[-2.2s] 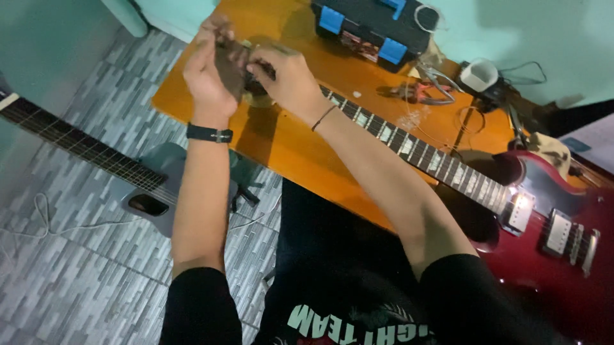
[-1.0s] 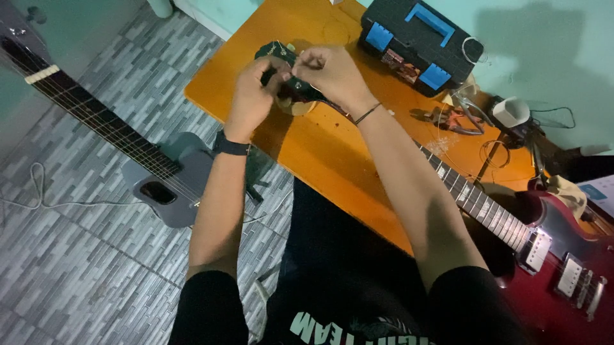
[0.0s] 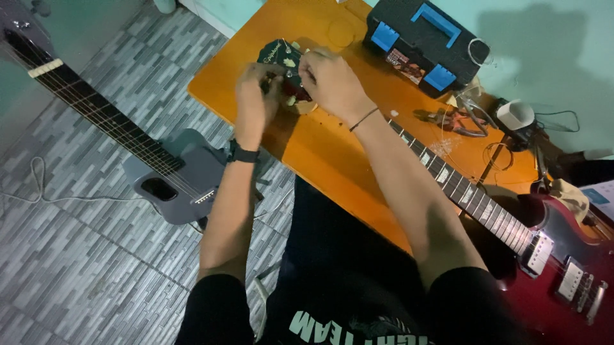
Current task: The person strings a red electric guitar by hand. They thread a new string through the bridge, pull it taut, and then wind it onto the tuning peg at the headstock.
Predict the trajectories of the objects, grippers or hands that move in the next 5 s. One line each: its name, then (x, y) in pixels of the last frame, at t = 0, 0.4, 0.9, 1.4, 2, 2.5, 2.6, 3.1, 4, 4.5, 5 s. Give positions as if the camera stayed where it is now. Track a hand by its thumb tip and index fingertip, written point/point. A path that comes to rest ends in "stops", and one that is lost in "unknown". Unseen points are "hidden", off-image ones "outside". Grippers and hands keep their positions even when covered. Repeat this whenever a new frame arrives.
left hand: (276, 76)/(284, 74) (281, 78)/(286, 75) (278, 77)/(287, 73) (281, 76)/(286, 75) (282, 77)/(287, 75) (278, 78)/(286, 76) (278, 76)/(287, 75) (282, 77)/(277, 59) (281, 72)/(280, 55) (269, 77)/(277, 75) (284, 70)/(280, 70)
right hand: (308, 71)/(306, 77) (306, 68)/(307, 76) (302, 69)/(306, 79) (300, 69)/(309, 75) (296, 63)/(301, 71) (298, 66)/(301, 71) (296, 71)/(299, 73) (305, 73)/(292, 68) (318, 77)/(320, 79) (303, 69)/(301, 75) (305, 75)/(300, 70)

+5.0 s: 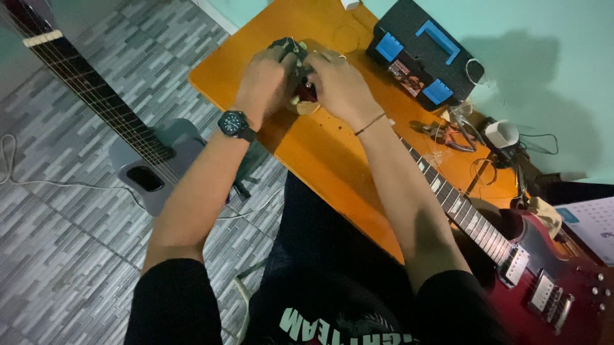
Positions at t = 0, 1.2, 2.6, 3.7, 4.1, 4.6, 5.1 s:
thin metal guitar string: (301, 71) (300, 70) (315, 78) (297, 69) (297, 70) (303, 72) (302, 70)
left hand: (292, 69)/(288, 68) (290, 67)/(290, 61) (294, 71)/(287, 58) (289, 108)/(281, 89) (301, 101)/(289, 85) (286, 90)/(282, 102) (285, 94)/(280, 94)
right hand: (315, 76)/(310, 70) (317, 78)/(308, 74) (325, 86)/(324, 77) (302, 63)/(298, 61) (312, 73)/(296, 64) (307, 65)/(304, 62) (311, 66)/(304, 65)

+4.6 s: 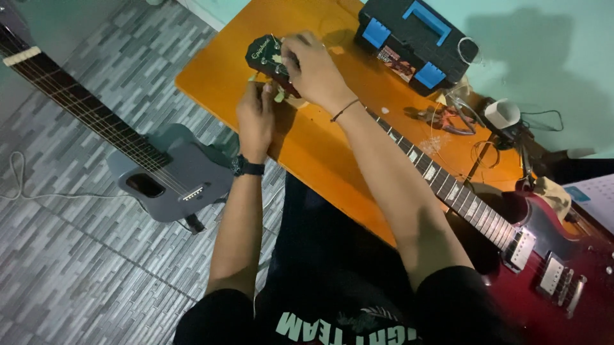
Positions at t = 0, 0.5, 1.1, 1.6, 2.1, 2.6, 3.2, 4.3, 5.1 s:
thin metal guitar string: (285, 67) (283, 64) (278, 64) (278, 64) (276, 64) (274, 63) (270, 59) (276, 62) (278, 65)
left hand: (268, 86)/(267, 99) (269, 90)/(264, 91) (270, 96)/(259, 83) (265, 93)/(265, 96) (261, 92)/(260, 105) (266, 85)/(260, 99) (264, 91)/(266, 90) (255, 91)/(257, 103) (301, 156)/(304, 147)
right hand: (288, 59)/(285, 56) (292, 60)/(284, 60) (288, 62)/(275, 56) (282, 54)/(279, 59) (279, 56)/(278, 60) (280, 57)/(277, 60) (284, 68)/(266, 51) (282, 62)/(274, 62) (283, 59)/(282, 60)

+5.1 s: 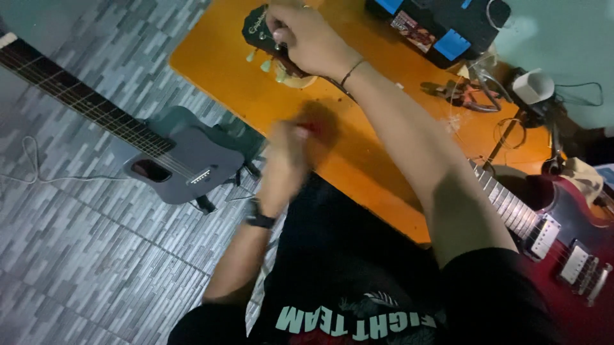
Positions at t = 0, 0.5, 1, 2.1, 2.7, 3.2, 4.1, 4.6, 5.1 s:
red string winder: (308, 128) (253, 74) (264, 68) (264, 73) (264, 73) (268, 73) (260, 67) (266, 74) (269, 70)
thin metal guitar string: (278, 40) (278, 41) (279, 40) (280, 40) (282, 36) (283, 38) (284, 40) (282, 39) (293, 37)
left hand: (306, 142)/(309, 133) (240, 70)/(239, 94) (248, 71)/(244, 73) (270, 112)/(265, 92) (263, 105)/(264, 99) (248, 102)/(256, 83) (252, 70)/(250, 70) (265, 89)/(266, 78) (269, 102)/(267, 80)
right hand: (284, 32)/(282, 34) (286, 34)/(282, 37) (284, 32)/(280, 38) (286, 32)/(279, 38) (283, 33)/(282, 35) (285, 33)/(281, 37) (288, 34)/(283, 38) (288, 32)/(283, 37) (299, 39)/(280, 28)

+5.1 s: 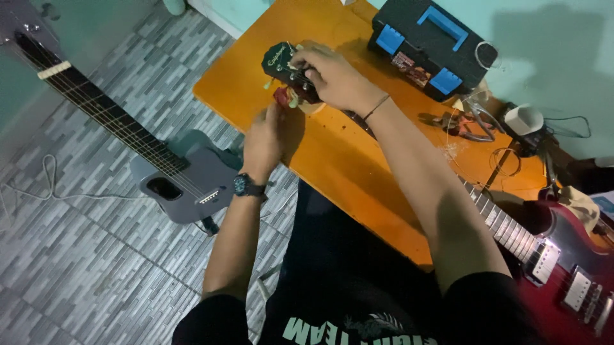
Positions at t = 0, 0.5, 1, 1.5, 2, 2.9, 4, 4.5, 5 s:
red string winder: (280, 98) (280, 96) (276, 95) (275, 96) (280, 97) (380, 173) (388, 178) stops
thin metal guitar string: (303, 70) (308, 71) (309, 73) (324, 79) (369, 112) hidden hidden hidden hidden
left hand: (279, 126)/(278, 106) (263, 115)/(263, 101) (259, 113)/(261, 100) (260, 99)/(260, 94) (271, 128)/(272, 107) (374, 172)/(368, 164) (441, 268)/(448, 264) (431, 269)/(438, 261) (435, 269)/(441, 263)
right hand: (309, 72)/(292, 63) (319, 67)/(300, 63) (322, 68)/(300, 62) (329, 66)/(316, 63) (372, 120)/(364, 106) (476, 251)/(494, 232) (428, 256)/(440, 240) (427, 259)/(440, 240) (434, 258)/(442, 241)

